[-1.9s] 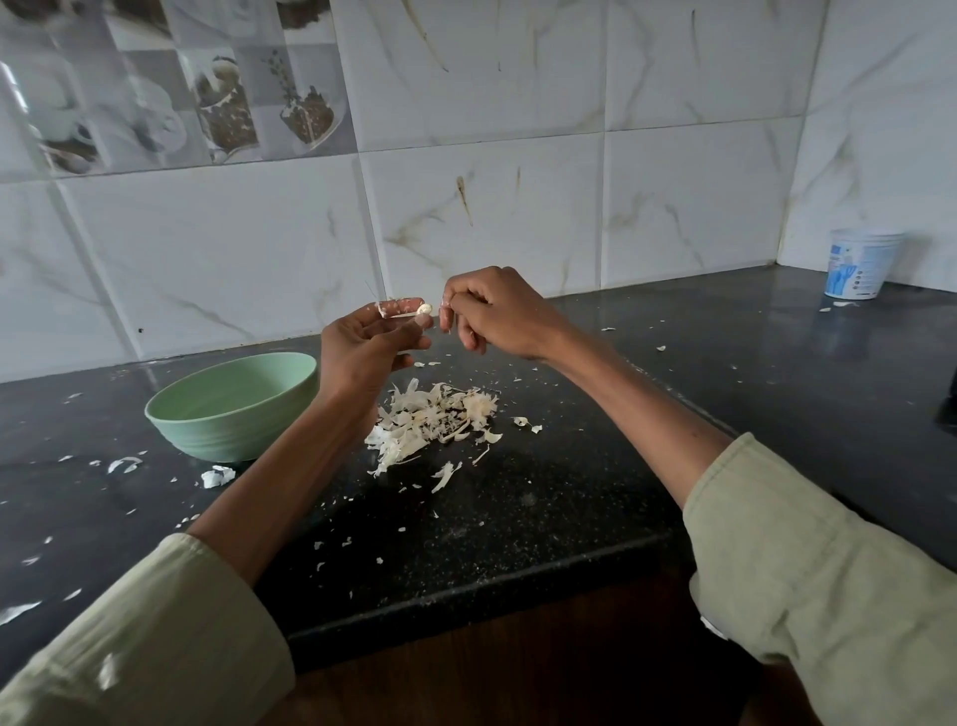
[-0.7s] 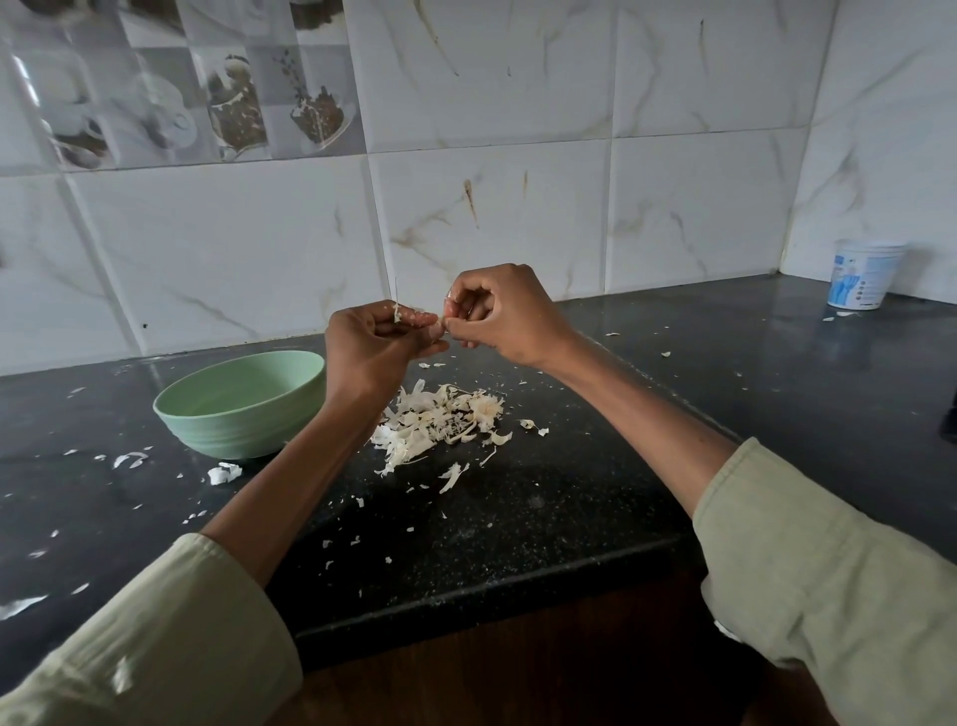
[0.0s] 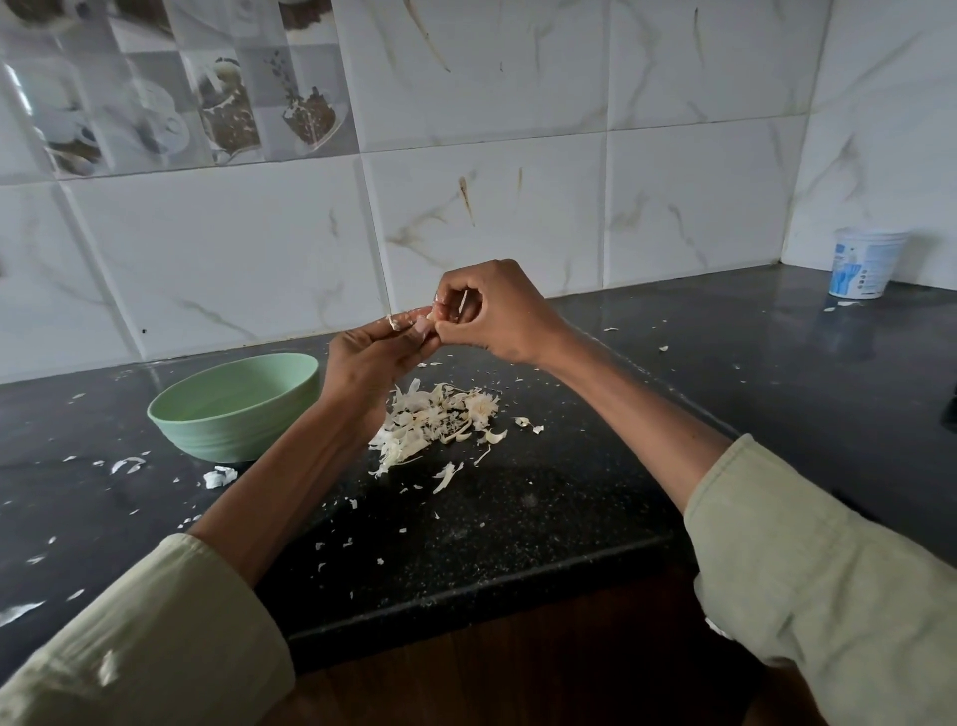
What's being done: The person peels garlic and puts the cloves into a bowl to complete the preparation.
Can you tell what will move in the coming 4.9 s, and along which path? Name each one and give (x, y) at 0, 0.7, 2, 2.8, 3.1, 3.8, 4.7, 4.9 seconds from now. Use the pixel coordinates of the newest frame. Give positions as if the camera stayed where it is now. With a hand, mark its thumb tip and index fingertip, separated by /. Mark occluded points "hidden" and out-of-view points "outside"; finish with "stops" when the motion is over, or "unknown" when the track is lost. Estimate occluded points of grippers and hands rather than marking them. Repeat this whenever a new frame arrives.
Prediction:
garlic clove: (426, 322) (423, 322) (414, 315) (423, 321) (423, 320) (412, 311) (435, 310) (435, 304)
left hand: (423, 336)/(431, 329) (411, 333)/(419, 330) (413, 328)/(412, 316) (422, 324)/(416, 316) (420, 310)/(422, 315) (405, 302)/(428, 335) (430, 318)/(423, 329) (430, 318)/(431, 332)
right hand: (440, 332)/(447, 324) (435, 324)/(442, 323) (436, 362)/(436, 354) (438, 319)/(443, 318) (435, 313)/(445, 332) (411, 309)/(436, 358) (446, 308)/(450, 330) (442, 311)/(449, 322)

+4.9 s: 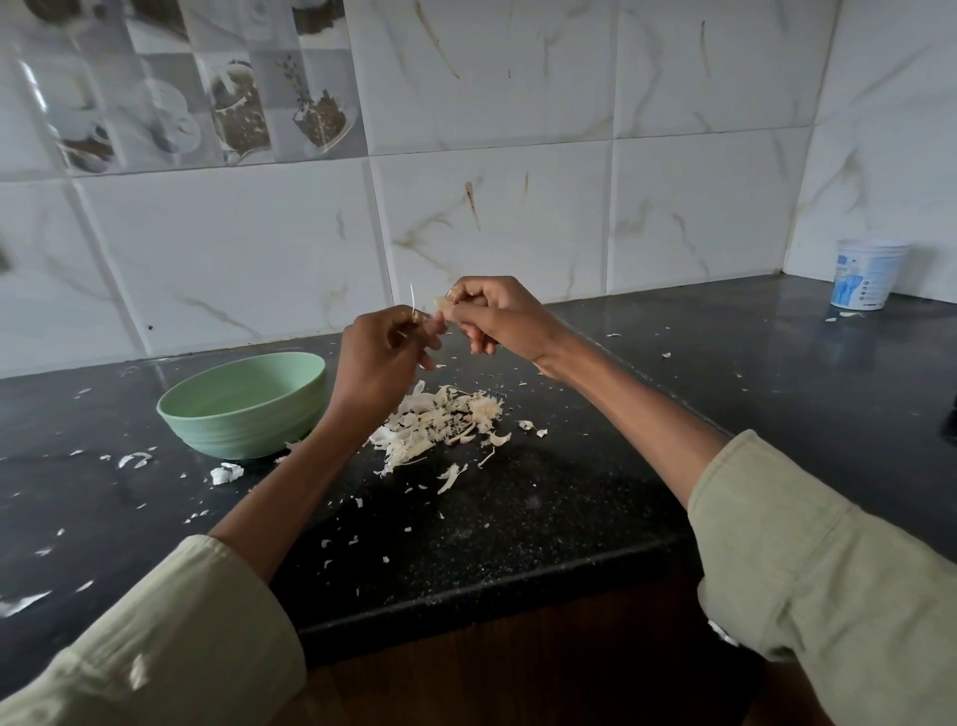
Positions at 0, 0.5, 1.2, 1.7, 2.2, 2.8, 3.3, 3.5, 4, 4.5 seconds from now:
left hand: (436, 320)/(437, 334) (431, 302)/(430, 320) (423, 315)/(421, 310) (428, 315)/(425, 315) (437, 322)/(431, 325) (426, 314)/(421, 314) stops
right hand: (448, 314)/(454, 325) (439, 322)/(451, 322) (448, 314)/(448, 310) (445, 314)/(452, 326) (445, 304)/(456, 343) (442, 307)/(445, 303) (437, 317)/(443, 307) (441, 314)/(447, 311) (437, 310)/(448, 309) (446, 330)/(467, 338)

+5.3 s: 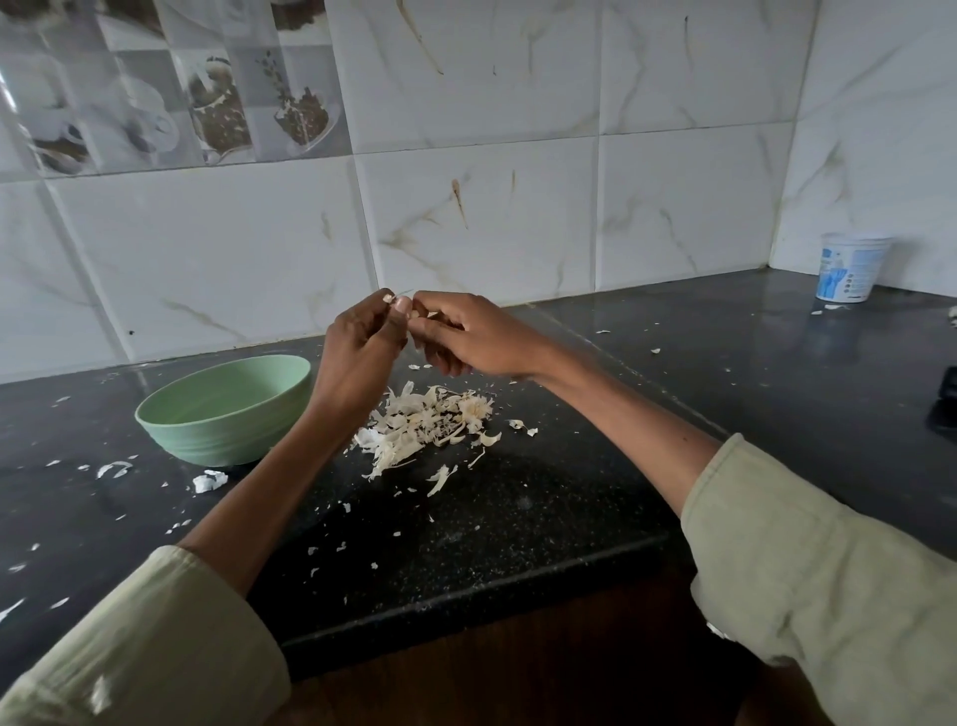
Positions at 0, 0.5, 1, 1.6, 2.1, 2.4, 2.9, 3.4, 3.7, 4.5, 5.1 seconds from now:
garlic clove: (405, 305) (404, 315) (419, 305) (431, 301) hidden hidden hidden hidden hidden hidden hidden
small garlic clove: hidden hidden hidden (402, 297) (247, 265) (325, 267) (405, 323) (408, 323) (404, 322) (421, 304) (411, 321)
left hand: (409, 299)/(411, 340) (407, 315)/(428, 344) (404, 304)/(424, 322) (401, 302)/(396, 294) (242, 270)/(249, 261) (339, 281)/(337, 267) (421, 333)/(393, 332) (411, 329)/(397, 328) (400, 328)/(398, 329) (435, 374)/(417, 352) (377, 352)/(400, 331)
right hand: (416, 319)/(423, 339) (409, 314)/(403, 344) (442, 301)/(436, 321) (441, 309)/(432, 299) (295, 357)/(282, 342) (372, 320)/(386, 335) (414, 327)/(413, 322) (421, 330)/(416, 326) (421, 330)/(414, 321) (425, 320)/(418, 308) (418, 323)/(432, 342)

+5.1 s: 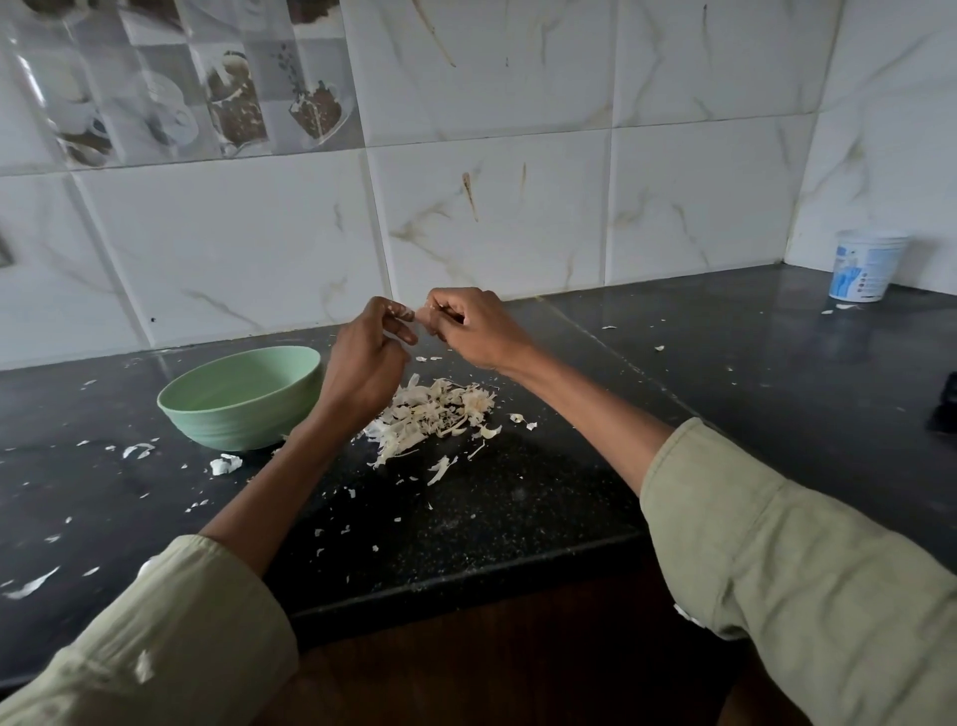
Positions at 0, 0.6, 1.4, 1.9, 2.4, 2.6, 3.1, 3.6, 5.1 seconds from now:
small garlic clove: (417, 316) (416, 324) hidden hidden hidden (463, 337) (437, 345) hidden hidden
left hand: (384, 346)/(406, 325) (389, 356)/(417, 335) (413, 328)/(419, 345) (399, 344)/(406, 324) (418, 332)/(418, 324) (409, 327)/(404, 306) (431, 357)/(430, 318) (334, 311)/(339, 276) (415, 383)/(410, 365)
right hand: (424, 318)/(437, 337) (421, 325)/(439, 359) (447, 325)/(422, 328) (458, 311)/(441, 330) (489, 301)/(436, 333) (491, 289)/(430, 327) (448, 269)/(420, 335) (435, 277)/(426, 342) (430, 404)/(431, 381)

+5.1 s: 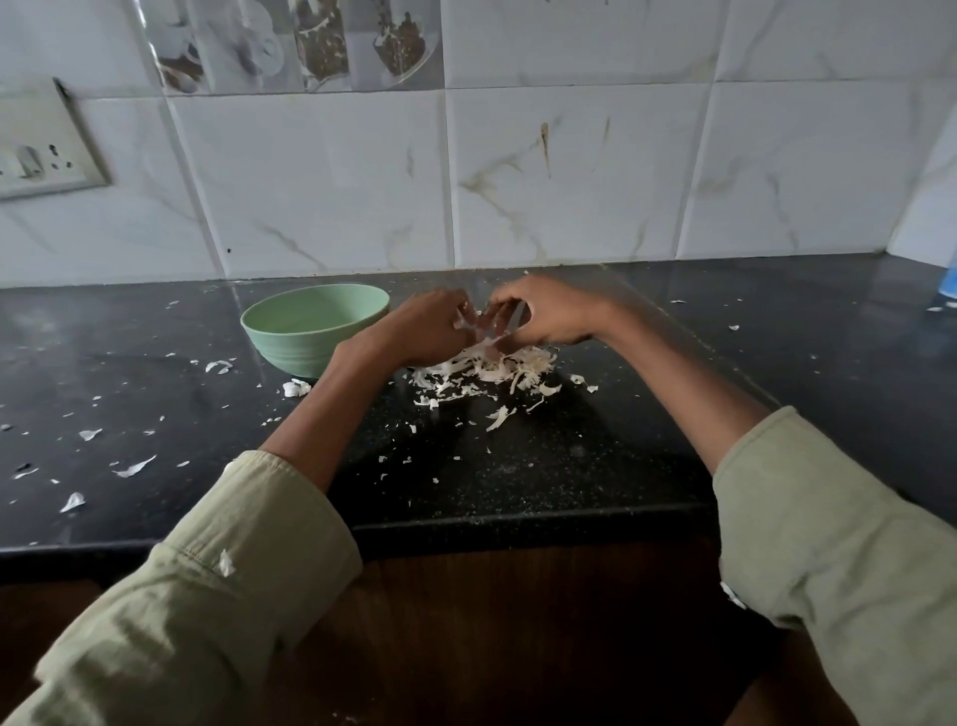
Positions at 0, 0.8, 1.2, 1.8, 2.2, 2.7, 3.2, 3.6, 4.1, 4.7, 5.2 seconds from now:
pile of papery garlic skins: (481, 371) (484, 364) (485, 367) (483, 368) (484, 368) (486, 370) (488, 375) (504, 370) stops
thin garlic clove: hidden hidden hidden hidden hidden hidden hidden hidden (516, 322) (522, 327) (530, 292)
left hand: (477, 334)/(472, 316) (454, 331)/(468, 329) (473, 313)/(471, 318) (459, 325)/(472, 325) (483, 301)/(470, 333) (498, 323)/(495, 323) (488, 312)/(485, 328) (479, 331)/(497, 329) (475, 327)/(491, 321) (495, 283)/(484, 321) (494, 289)/(485, 328)
right hand: (490, 356)/(491, 334) (506, 314)/(514, 316) (476, 337)/(496, 313) (505, 321)/(507, 314) (515, 326)/(509, 316) (512, 310)/(512, 310) (504, 305)/(498, 296) (520, 307)/(515, 299) (520, 330)/(516, 320) (522, 338)/(520, 320) (529, 297)/(529, 287)

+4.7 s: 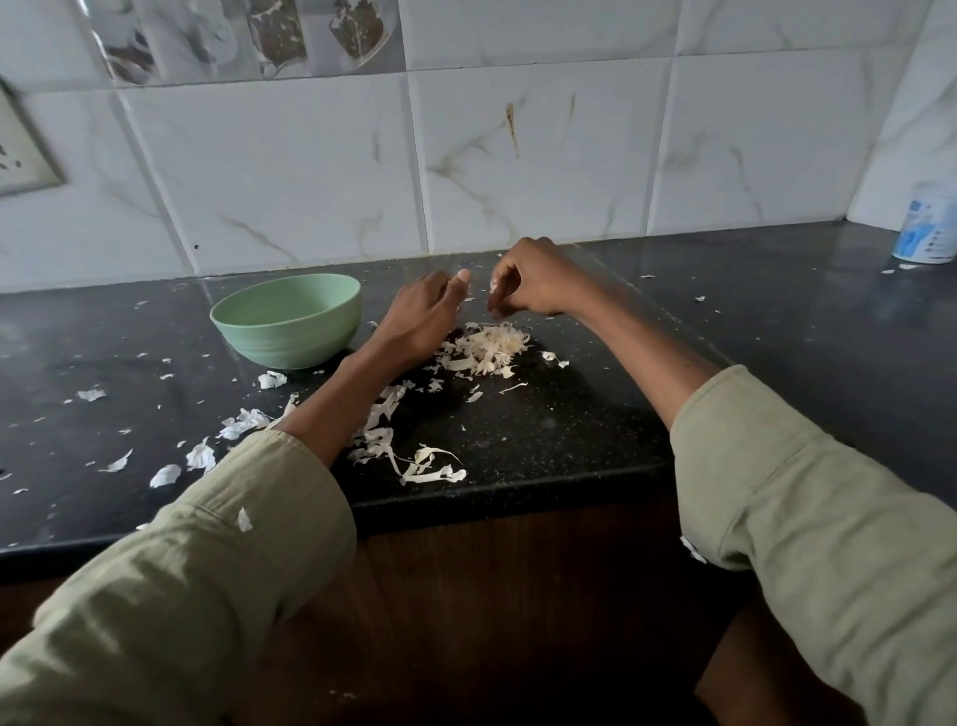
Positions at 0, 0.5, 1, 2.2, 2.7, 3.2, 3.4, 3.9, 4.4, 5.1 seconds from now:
thin garlic clove: (495, 308) (500, 273) (501, 302) (490, 299) (484, 304) (480, 303) (477, 298) (465, 282) (455, 286) (455, 281)
left hand: (464, 265)/(456, 304) (464, 271)/(458, 312) (460, 279)/(455, 312) (359, 405)/(282, 350) (482, 395)/(363, 338) (485, 323)/(468, 326) (445, 261)/(447, 293) (471, 291)/(455, 285) (448, 286)/(449, 295) (439, 281)/(442, 291)
right hand: (495, 319)/(493, 302) (499, 278)/(499, 268) (514, 300)/(504, 295) (495, 297)/(489, 301) (490, 305)/(483, 305) (486, 307)/(479, 300) (483, 306)/(480, 292) (478, 287)/(477, 279) (467, 293)/(466, 285) (462, 278)/(469, 294)

